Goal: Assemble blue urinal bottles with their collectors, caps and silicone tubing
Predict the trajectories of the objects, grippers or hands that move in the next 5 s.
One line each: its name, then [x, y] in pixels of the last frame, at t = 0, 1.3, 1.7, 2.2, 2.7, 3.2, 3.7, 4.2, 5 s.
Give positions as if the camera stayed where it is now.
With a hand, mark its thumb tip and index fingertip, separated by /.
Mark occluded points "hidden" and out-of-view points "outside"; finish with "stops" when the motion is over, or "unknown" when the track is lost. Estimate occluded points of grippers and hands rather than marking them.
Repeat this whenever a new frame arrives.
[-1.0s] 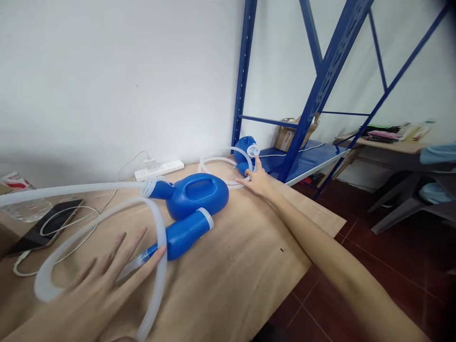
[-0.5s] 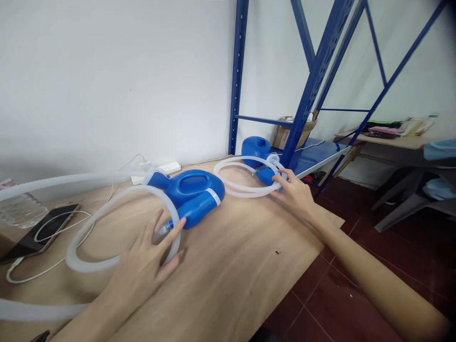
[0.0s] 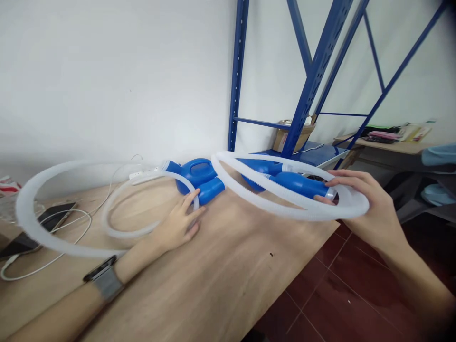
blue collector cup with handle: [208, 192] [148, 227] [140, 234] [152, 248] [150, 254] [131, 254] [136, 262] [145, 259] [128, 240]
silicone tube with connector cap: [93, 204] outside outside outside stops
translucent round cap: [222, 183] [168, 216] [159, 228] [172, 241] [177, 243] [167, 237] [144, 242] hidden hidden
white silicone ring: hidden hidden hidden hidden [152, 258] [135, 258] [138, 271] [147, 266] [126, 240]
blue collector with coiled tube: [294, 187] [207, 179] stops
blue urinal bottle: [259, 170] [206, 162] stops
left hand: [197, 220]/[205, 208] [132, 259]/[124, 214] [124, 260]/[101, 221] [138, 271]/[117, 235] [131, 288]/[130, 248] [112, 288]/[108, 248] [114, 295]/[119, 249] [121, 293]/[122, 246] [115, 264]/[103, 233]
right hand: [317, 195]/[322, 187] [161, 239]/[138, 255] [175, 237]/[162, 251] [139, 268]/[141, 237] [147, 265]/[145, 246] [151, 264]/[144, 241] [129, 242]/[121, 244] [112, 252]/[131, 255] [107, 263]/[123, 261]

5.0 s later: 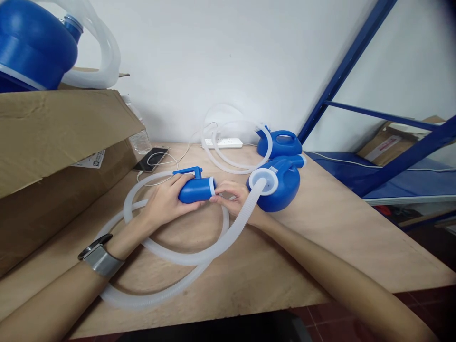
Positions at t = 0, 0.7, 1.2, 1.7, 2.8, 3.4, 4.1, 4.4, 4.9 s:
blue urinal bottle: [280, 187] [280, 187] [280, 187] [280, 187] [270, 194] stops
blue collector cup with handle: [195, 189] [189, 186] [189, 182] [191, 186] [192, 186] [192, 186] [192, 185] [193, 185] [187, 178]
silicone tube with connector cap: [187, 259] [187, 259] [187, 259] [187, 259] [187, 259] [187, 259] [187, 259] [187, 259] [177, 258]
white silicone ring: [212, 187] [225, 184] [206, 203] stops
left hand: [203, 201]/[196, 176] [199, 199]/[191, 175] [196, 191]/[189, 170] [199, 196]/[191, 174] [195, 194]/[191, 173] [193, 193]/[191, 174] [193, 194]/[192, 174] [193, 194]/[192, 173] [241, 177]/[235, 162]
right hand: [207, 197]/[211, 201] [217, 195]/[222, 200] [202, 216]/[207, 213] [255, 243]/[261, 251] [257, 168]/[273, 174] [248, 168]/[273, 175] [251, 170]/[270, 176] [251, 167]/[270, 176] [253, 159]/[272, 170]

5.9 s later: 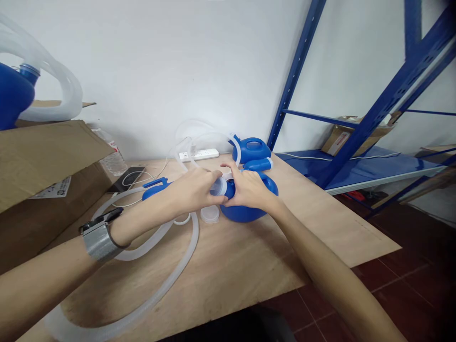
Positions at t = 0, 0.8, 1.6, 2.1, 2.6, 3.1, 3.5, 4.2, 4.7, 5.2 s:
silicone tube with connector cap: [146, 247] [142, 293] [139, 319] stops
left hand: [226, 199]/[220, 183] [203, 223]/[207, 202] [231, 193]/[222, 200] [230, 198]/[217, 201] [228, 194]/[217, 198] [228, 194]/[216, 198] [229, 195]/[214, 198] [216, 201]/[215, 198] [223, 202]/[214, 209] [221, 202]/[214, 209]
right hand: [221, 200]/[220, 166] [217, 202]/[226, 185] [222, 198]/[227, 188] [220, 200]/[228, 191] [221, 199]/[226, 189] [220, 198]/[228, 189] [220, 200]/[229, 190] [220, 200]/[226, 188] [219, 207]/[224, 194] [218, 209]/[225, 194]

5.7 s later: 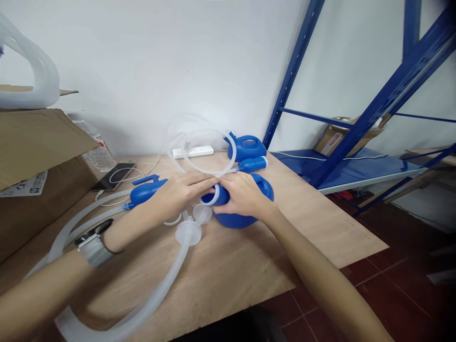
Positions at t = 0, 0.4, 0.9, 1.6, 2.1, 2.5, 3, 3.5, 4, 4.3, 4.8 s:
blue urinal bottle: [242, 205] [243, 206] [242, 207] [242, 207] [237, 205] [235, 204] [246, 235] [231, 232] stops
left hand: [207, 190]/[220, 181] [206, 183]/[214, 185] [208, 181]/[212, 185] [214, 195]/[220, 183] [212, 202]/[220, 181] [209, 200]/[212, 181] [213, 205]/[215, 189] [205, 206]/[200, 201] [203, 219]/[189, 222] [199, 222]/[190, 227] [196, 225]/[193, 230]
right hand: [210, 205]/[215, 188] [210, 205]/[215, 189] [209, 205]/[214, 190] [213, 198]/[204, 185] [212, 197]/[203, 189] [212, 197]/[201, 178] [196, 193]/[206, 197] [193, 190]/[194, 182] [201, 237]/[183, 173] [203, 243]/[175, 174] [203, 242]/[169, 176]

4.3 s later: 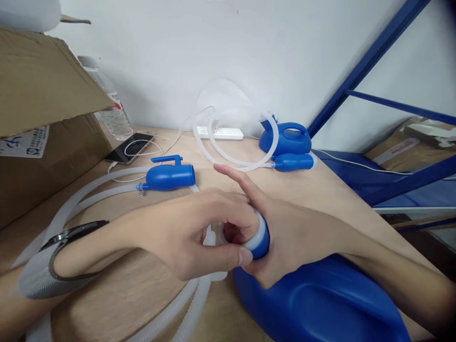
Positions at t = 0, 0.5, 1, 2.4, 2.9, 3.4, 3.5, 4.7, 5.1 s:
blue urinal bottle: [313, 297] [316, 300] [313, 301] [314, 307] [315, 302] [318, 302] [319, 303] [322, 299] [329, 304]
left hand: [248, 253]/[237, 263] [244, 258]/[241, 269] [248, 214]/[239, 227] [234, 221]/[241, 216] [234, 209]/[249, 217] [243, 208]/[263, 237] [243, 208]/[264, 235] [258, 216]/[282, 239] [241, 233]/[251, 237]
right hand: [246, 281]/[210, 163] [246, 279]/[203, 165] [243, 286]/[225, 189] [232, 276]/[232, 219] [235, 268]/[230, 225] [237, 267]/[237, 242] [236, 267]/[238, 244] [239, 267]/[230, 231] [248, 259]/[230, 202]

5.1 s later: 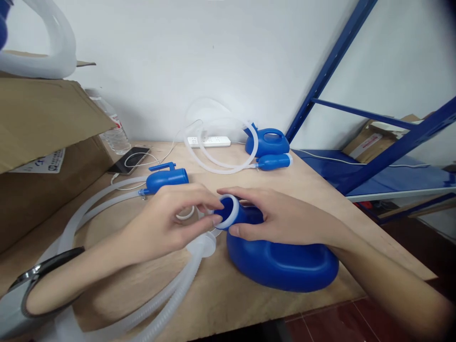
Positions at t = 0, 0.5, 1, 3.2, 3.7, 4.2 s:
right hand: [226, 231]/[214, 194] [230, 224]/[214, 187] [231, 225]/[214, 208] outside unknown

